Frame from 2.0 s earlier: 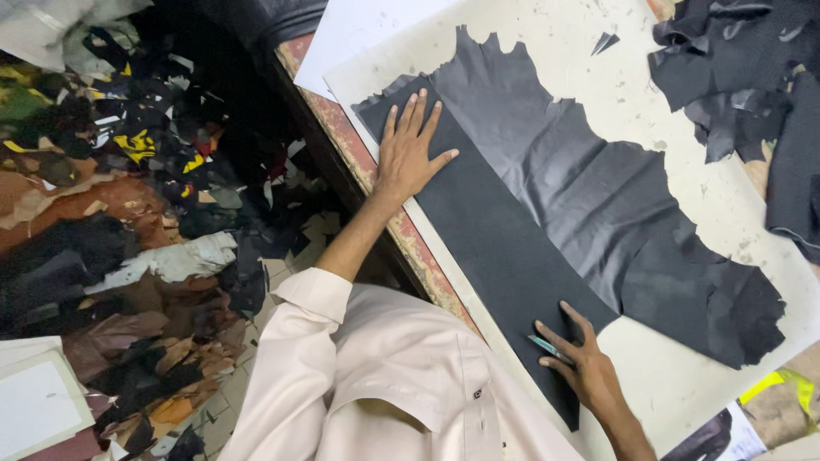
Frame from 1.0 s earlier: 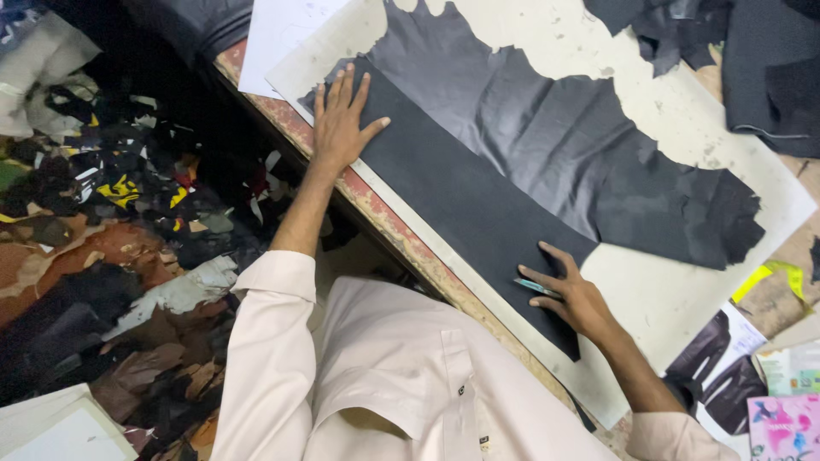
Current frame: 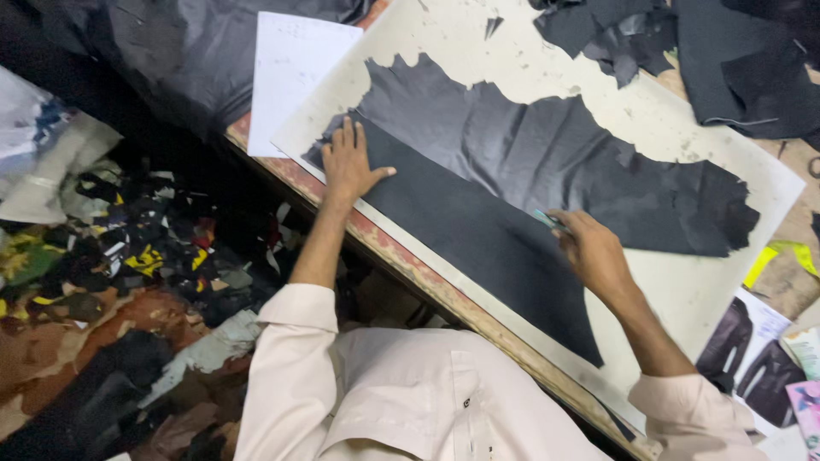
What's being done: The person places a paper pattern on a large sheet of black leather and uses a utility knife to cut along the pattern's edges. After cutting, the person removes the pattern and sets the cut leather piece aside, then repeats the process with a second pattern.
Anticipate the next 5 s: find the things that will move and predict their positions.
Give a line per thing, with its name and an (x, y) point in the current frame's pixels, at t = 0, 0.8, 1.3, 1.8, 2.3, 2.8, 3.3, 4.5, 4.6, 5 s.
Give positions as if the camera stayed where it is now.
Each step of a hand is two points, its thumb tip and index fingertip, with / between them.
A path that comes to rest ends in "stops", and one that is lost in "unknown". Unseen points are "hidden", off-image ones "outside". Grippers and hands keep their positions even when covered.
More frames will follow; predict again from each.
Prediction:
teal utility knife: (548, 220) (356, 120) (408, 154) (489, 205) (558, 246) (628, 287) (371, 267) (282, 201) (285, 206) (310, 188)
left hand: (399, 170)/(355, 115) (376, 173)/(346, 119) (382, 180)/(346, 121) (383, 180)/(346, 118) (382, 181)/(347, 118) (374, 172)/(344, 118) (346, 122)/(348, 114) (362, 148)/(368, 146) (359, 140)/(369, 145) (289, 154)/(316, 135)
right hand: (555, 234)/(546, 212) (362, 126)/(356, 112) (390, 151)/(385, 136) (481, 209)/(476, 191) (562, 256)/(552, 235) (629, 291)/(621, 267) (356, 259)/(374, 243) (254, 200)/(269, 183) (261, 206)/(275, 189) (294, 186)/(291, 162)

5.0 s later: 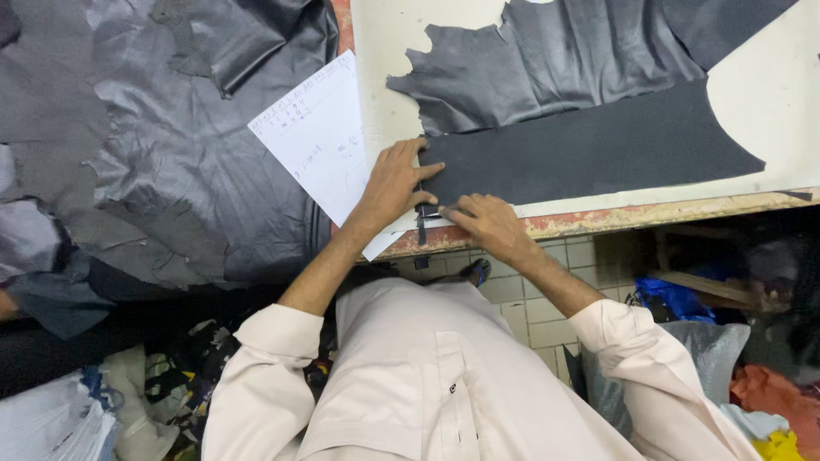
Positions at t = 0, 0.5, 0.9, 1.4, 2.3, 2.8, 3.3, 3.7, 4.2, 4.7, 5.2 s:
teal utility knife: (451, 214) (559, 201) (679, 143) (746, 134) stops
matte black cut leather panels: (583, 151) (583, 151) (583, 151) (573, 152) (659, 145) outside outside outside outside outside outside
left hand: (434, 204)/(442, 167) (430, 205)/(440, 161) (442, 168)/(422, 161) (429, 169)/(404, 165) (642, 138)/(614, 132) outside unknown
right hand: (462, 225)/(445, 209) (554, 218)/(535, 199) (708, 158)/(708, 140) (713, 146)/(734, 136) (724, 156)/(715, 128) (720, 137)/(721, 124) (677, 158)/(678, 151) (711, 121)/(710, 110) outside outside outside

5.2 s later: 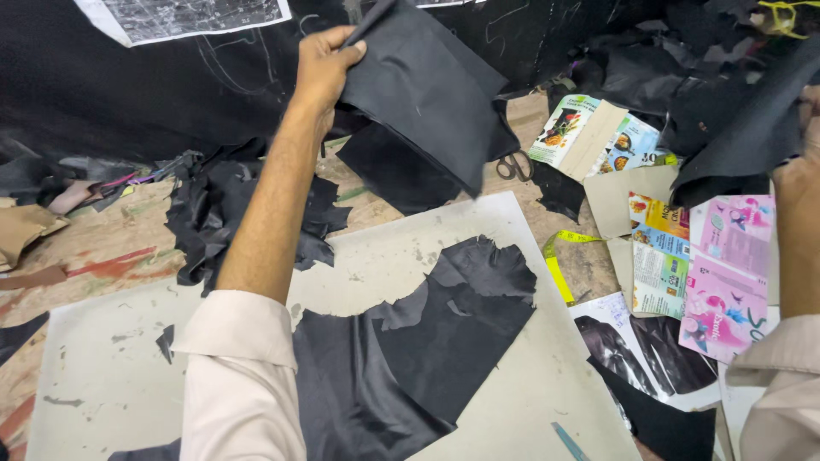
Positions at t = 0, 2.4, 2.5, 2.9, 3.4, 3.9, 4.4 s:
teal utility knife: (570, 443) (570, 443) (570, 443) (570, 443) (580, 460) (639, 408) (639, 408)
matte black cut leather panels: (423, 90) (386, 151) (385, 175) (380, 183) stops
black leather hide with ragged edges: (372, 378) (372, 378) (372, 378) (372, 378) (372, 378) (347, 376) (353, 399)
folded black leather pieces with pale edge: (756, 128) hidden (514, 81) (542, 166) stops
left hand: (371, 43)/(380, 28) (362, 131)/(332, 75) (366, 141)/(297, 97) (332, 251)/(320, 214) outside outside outside

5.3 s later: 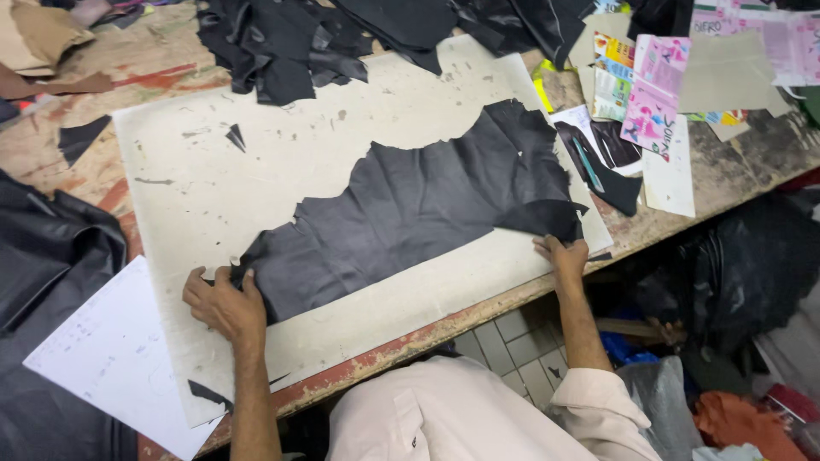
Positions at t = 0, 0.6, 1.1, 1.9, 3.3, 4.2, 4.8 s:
black leather hide with ragged edges: (404, 211) (414, 223) (411, 224) (400, 231) (471, 202) stops
green and white cardboard pattern: (669, 169) (669, 169) (669, 169) (669, 169) (669, 169) (647, 171) (531, 201)
left hand: (248, 275)/(225, 273) (237, 286)/(218, 289) (234, 290)/(228, 301) (219, 313)/(212, 314) (359, 218)/(306, 240) (351, 237)/(299, 259) (308, 279)/(269, 291)
right hand: (548, 230)/(554, 228) (581, 272)/(581, 257) (485, 211)/(480, 178) (493, 174)/(509, 144) (536, 187)/(541, 153) (646, 174)/(678, 152) unknown

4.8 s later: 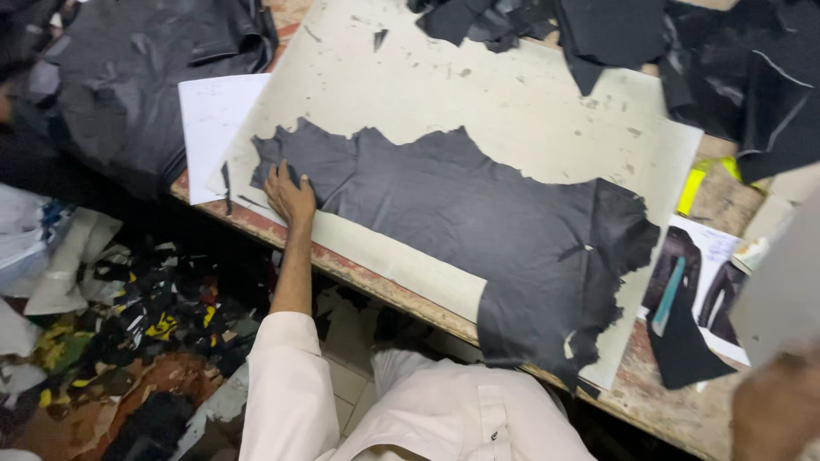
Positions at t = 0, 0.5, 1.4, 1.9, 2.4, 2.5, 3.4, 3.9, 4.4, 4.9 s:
black leather hide with ragged edges: (455, 211) (443, 203) (426, 191) (430, 186) (434, 179) (434, 178) (434, 197) stops
green and white cardboard pattern: (550, 285) (375, 189) (332, 169) (330, 163) (329, 163) (328, 163) (324, 161) (320, 162) stops
left hand: (307, 170)/(275, 152) (270, 161)/(261, 158) (279, 166)/(265, 142) (281, 162)/(264, 134) (270, 161)/(253, 135) (268, 160)/(251, 134) (266, 172)/(280, 162) (272, 173)/(282, 160) (269, 176)/(280, 161) (344, 179)/(301, 138)

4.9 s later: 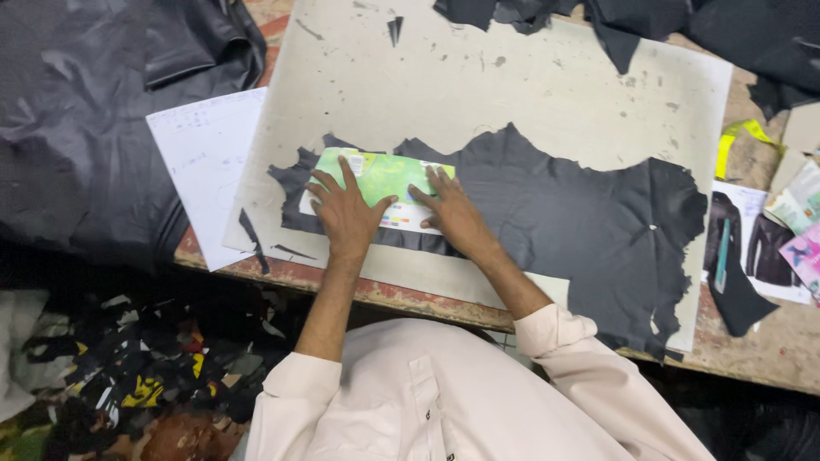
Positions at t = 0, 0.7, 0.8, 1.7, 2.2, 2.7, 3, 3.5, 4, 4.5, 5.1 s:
teal utility knife: (721, 254) (721, 254) (721, 254) (663, 131) (364, 130) (356, 131) (365, 134) (432, 149) (481, 156) (423, 101) (309, 191)
green and white cardboard pattern: (378, 190) (394, 187) stops
left hand: (392, 199)/(333, 161) (397, 204)/(326, 157) (402, 204)/(328, 155) (423, 196)/(344, 145) (424, 195)/(351, 149) (425, 196)/(353, 148) (424, 197)/(349, 144) (422, 199)/(344, 142) (426, 196)/(344, 138) (398, 195)/(357, 161) (399, 202)/(361, 179)
right hand: (422, 227)/(408, 187) (741, 285)/(747, 269) (738, 270)/(746, 256) (656, 145)/(659, 118) (371, 139)/(349, 125) (360, 141)/(344, 131) (369, 143)/(353, 133) (435, 155)/(417, 145) (492, 161)/(471, 151) (431, 112)/(408, 104) (322, 190)/(306, 190)

